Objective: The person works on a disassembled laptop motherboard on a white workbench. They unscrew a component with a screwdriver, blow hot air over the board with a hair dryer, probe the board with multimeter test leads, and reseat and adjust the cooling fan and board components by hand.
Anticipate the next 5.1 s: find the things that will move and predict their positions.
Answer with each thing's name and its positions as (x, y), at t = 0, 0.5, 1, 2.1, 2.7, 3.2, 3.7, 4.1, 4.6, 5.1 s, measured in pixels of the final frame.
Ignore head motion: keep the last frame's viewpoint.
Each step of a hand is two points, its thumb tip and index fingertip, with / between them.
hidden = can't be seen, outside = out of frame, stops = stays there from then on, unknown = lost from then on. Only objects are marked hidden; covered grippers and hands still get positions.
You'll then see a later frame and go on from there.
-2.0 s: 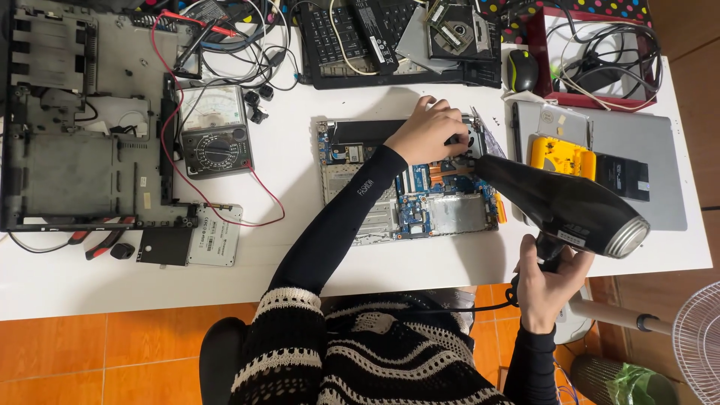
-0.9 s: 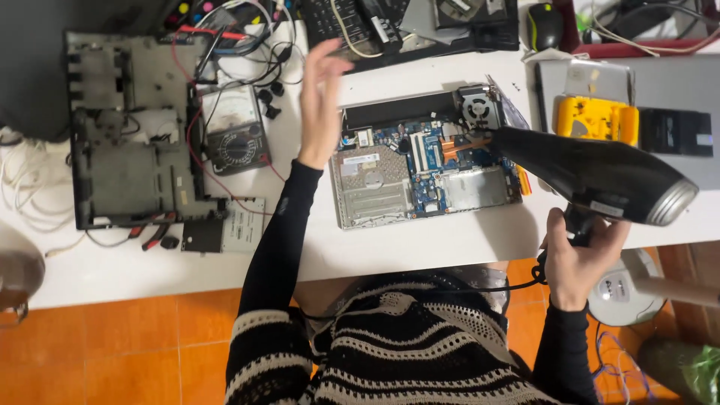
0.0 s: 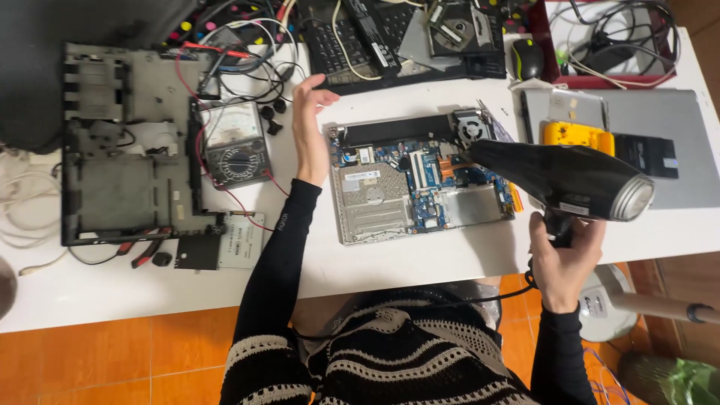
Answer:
black hair dryer: (565, 180) (492, 190) (468, 187) (488, 77) (327, 17) outside outside stops
red multimeter probe: (225, 51) (225, 51) (225, 51) (225, 51) (225, 51) (225, 51) (225, 51) (200, 39) (212, 22) (408, 178)
black multimeter probe: (212, 71) (212, 71) (212, 71) (212, 71) (212, 71) (212, 71) (212, 71) (206, 56) (253, 100) (405, 243)
left hand: (309, 97)/(323, 79) (311, 100)/(331, 88) (312, 102)/(331, 87) (326, 158)/(327, 132) (364, 194)/(311, 159) (347, 192)/(324, 163) (340, 187)/(333, 166) (339, 191)/(333, 171) (293, 242)/(290, 245) (329, 163)/(334, 115)
right hand: (535, 217)/(567, 203) (487, 229)/(508, 204) (466, 223)/(490, 203) (463, 93)/(493, 83) outside/(311, 4) (282, 13)/(298, 21) (252, 37)/(233, 12) (234, 52)/(227, 41) (262, 47)/(246, 25) (375, 155)/(340, 139)

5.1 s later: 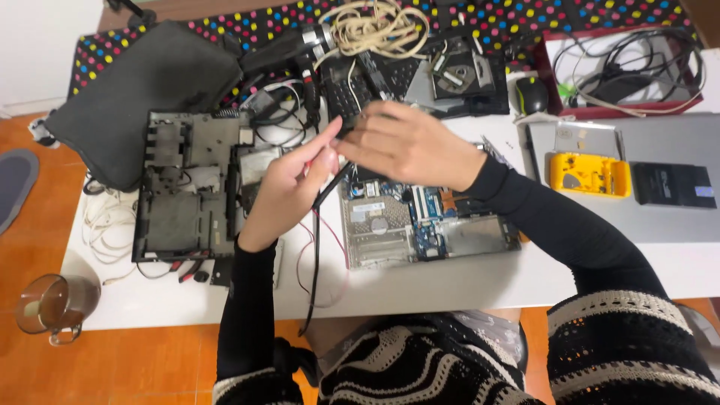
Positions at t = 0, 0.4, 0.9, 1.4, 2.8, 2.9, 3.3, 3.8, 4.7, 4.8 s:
red multimeter probe: (335, 146) (305, 107) (336, 134) (379, 147) (382, 178) (382, 179) (384, 181) (392, 181) stops
black multimeter probe: (333, 183) (414, 170) (466, 186) (487, 161) (499, 155) (500, 153) (501, 153) (496, 154) (509, 165) (505, 167)
left hand: (333, 158)/(339, 124) (290, 128)/(301, 131) (322, 155)/(335, 127) (376, 144)/(383, 139) (385, 172)/(385, 174) (384, 173)/(385, 174) (388, 182)/(390, 174) (389, 175)/(402, 162) (395, 180)/(398, 169) (395, 180)/(398, 168)
right hand: (368, 153)/(337, 139) (434, 156)/(413, 124) (478, 203)/(446, 157) (520, 144)/(494, 139) (515, 161)/(505, 164) (517, 159)/(506, 163) (514, 159)/(504, 162) (509, 159)/(500, 162) (513, 163)/(508, 169) (506, 166)/(505, 171)

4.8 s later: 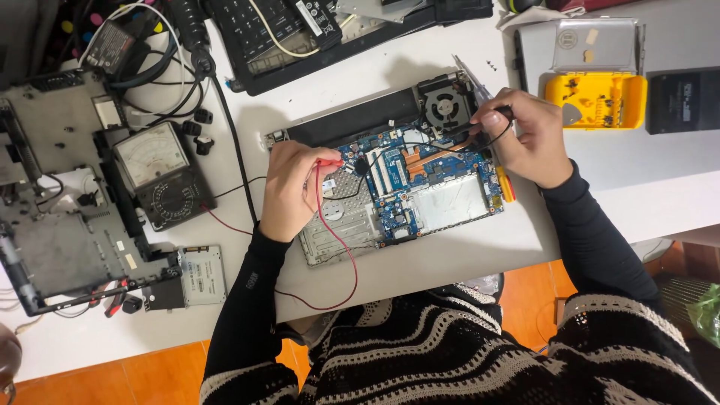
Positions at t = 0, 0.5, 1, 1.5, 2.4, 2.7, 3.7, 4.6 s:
red multimeter probe: (330, 163) (324, 162) (318, 159) (315, 160) (317, 158) (317, 157) (301, 151) (310, 153)
black multimeter probe: (484, 123) (477, 121) (468, 122) (463, 122) (457, 123) (457, 122) (432, 119) (381, 165)
left hand: (333, 161)/(332, 151) (329, 161)/(329, 151) (320, 163)/(322, 153) (320, 162)/(319, 154) (314, 157)/(320, 149) (318, 158)/(320, 149) (305, 147)/(302, 144) (312, 149)/(306, 142)
right hand: (485, 114)/(483, 117) (474, 115)/(469, 119) (467, 110)/(472, 113) (462, 111)/(466, 116) (456, 120)/(456, 112) (456, 121)/(457, 112) (461, 121)/(454, 115) (385, 179)/(378, 163)

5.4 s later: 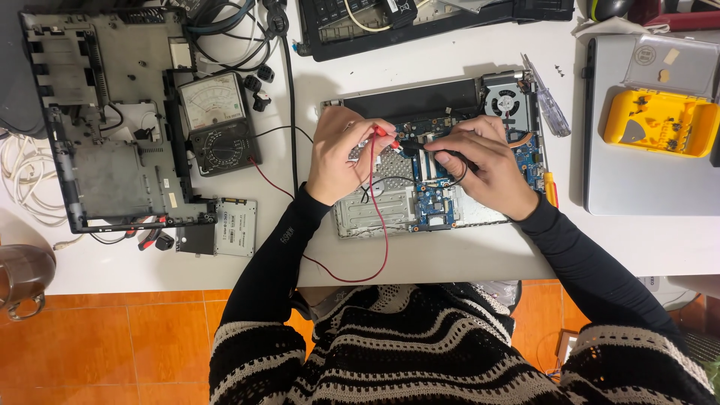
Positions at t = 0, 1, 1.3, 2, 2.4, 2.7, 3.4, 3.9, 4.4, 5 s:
red multimeter probe: (386, 136) (385, 135) (384, 135) (384, 136) (384, 136) (382, 136) (374, 130) (377, 134) (378, 135) (381, 119)
black multimeter probe: (436, 150) (442, 148) (439, 150) (437, 150) (437, 149) (435, 149) (437, 151) (433, 152) (432, 153) (462, 120)
left hand: (389, 134)/(388, 126) (388, 134)/(386, 124) (387, 134)/(383, 124) (387, 137)/(383, 124) (388, 137)/(383, 124) (386, 138)/(383, 123) (376, 129)/(373, 118) (378, 132)/(378, 121) (381, 133)/(380, 123) (378, 122)/(379, 115)
right hand: (436, 164)/(431, 148) (443, 158)/(438, 149) (443, 160)/(438, 149) (442, 161)/(438, 152) (441, 162)/(436, 152) (438, 162)/(435, 150) (439, 164)/(434, 149) (433, 168)/(428, 154) (433, 169)/(428, 154) (471, 128)/(469, 114)

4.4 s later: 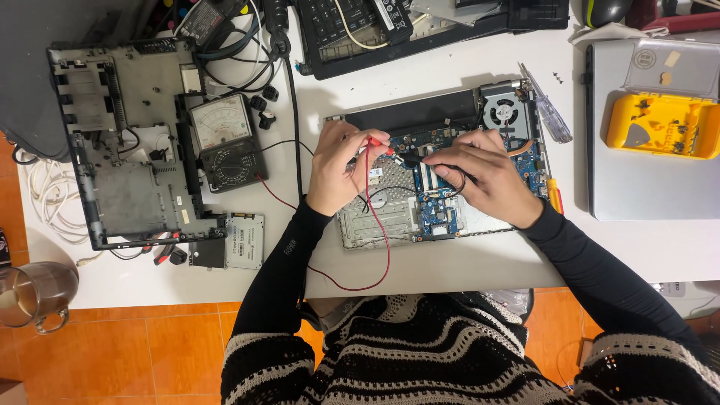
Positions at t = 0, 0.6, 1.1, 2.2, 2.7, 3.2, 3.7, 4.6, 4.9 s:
red multimeter probe: (380, 146) (383, 132) (394, 135) (378, 151) (386, 152) (407, 156) (408, 165) (410, 180) (415, 191)
black multimeter probe: (434, 162) (463, 129) (458, 135) (496, 157) (460, 162) (462, 173) (460, 181) (465, 183) (458, 188)
left hand: (383, 144)/(382, 135) (380, 134)/(380, 127) (391, 137)/(392, 129) (378, 148)/(375, 143) (384, 151)/(382, 146) (407, 155)/(414, 148) (413, 162)/(420, 155) (414, 179)/(418, 172) (419, 197)/(424, 186)
right hand: (436, 178)/(431, 163) (472, 136)/(470, 123) (465, 141)/(463, 129) (513, 139)/(501, 154) (458, 167)/(453, 161) (455, 179)/(454, 175) (453, 188)/(454, 184) (467, 188)/(467, 189) (458, 193)/(460, 188)

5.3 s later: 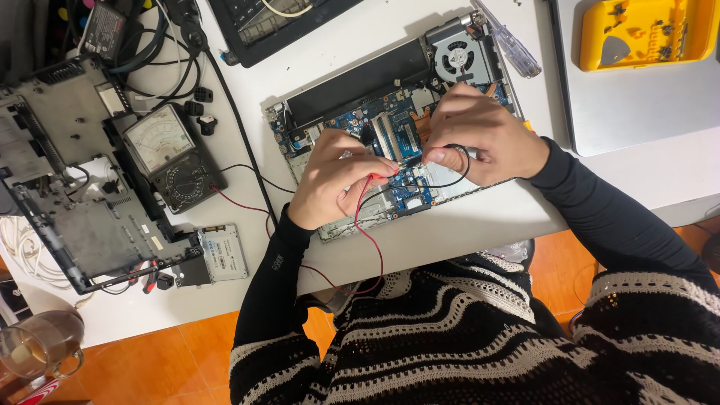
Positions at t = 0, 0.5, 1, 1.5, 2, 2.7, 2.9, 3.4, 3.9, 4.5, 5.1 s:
red multimeter probe: (378, 177) (377, 184) (376, 188) (377, 191) (377, 188) (366, 127) (372, 132) (382, 128) (393, 112) (413, 96) (417, 99)
black multimeter probe: (425, 159) (423, 163) (422, 164) (422, 164) (424, 162) (421, 123) (424, 126) (432, 141) (429, 139) (428, 148) (426, 163)
left hand: (387, 178)/(390, 169) (386, 183)/(389, 176) (386, 188)/(385, 182) (387, 190)/(386, 183) (385, 186)/(386, 181) (365, 129)/(365, 121) (375, 132)/(375, 124) (387, 129)/(390, 118) (397, 116)/(400, 104) (411, 106)/(414, 91) (415, 113)/(413, 91)
right hand: (426, 163)/(429, 157) (426, 172)/(435, 168) (426, 176)/(433, 173) (426, 178)/(434, 173) (429, 168)/(435, 166) (426, 136)/(425, 126) (425, 139)/(426, 130) (432, 155)/(435, 147) (433, 153)/(434, 141) (432, 164)/(431, 150) (432, 177)/(435, 165)

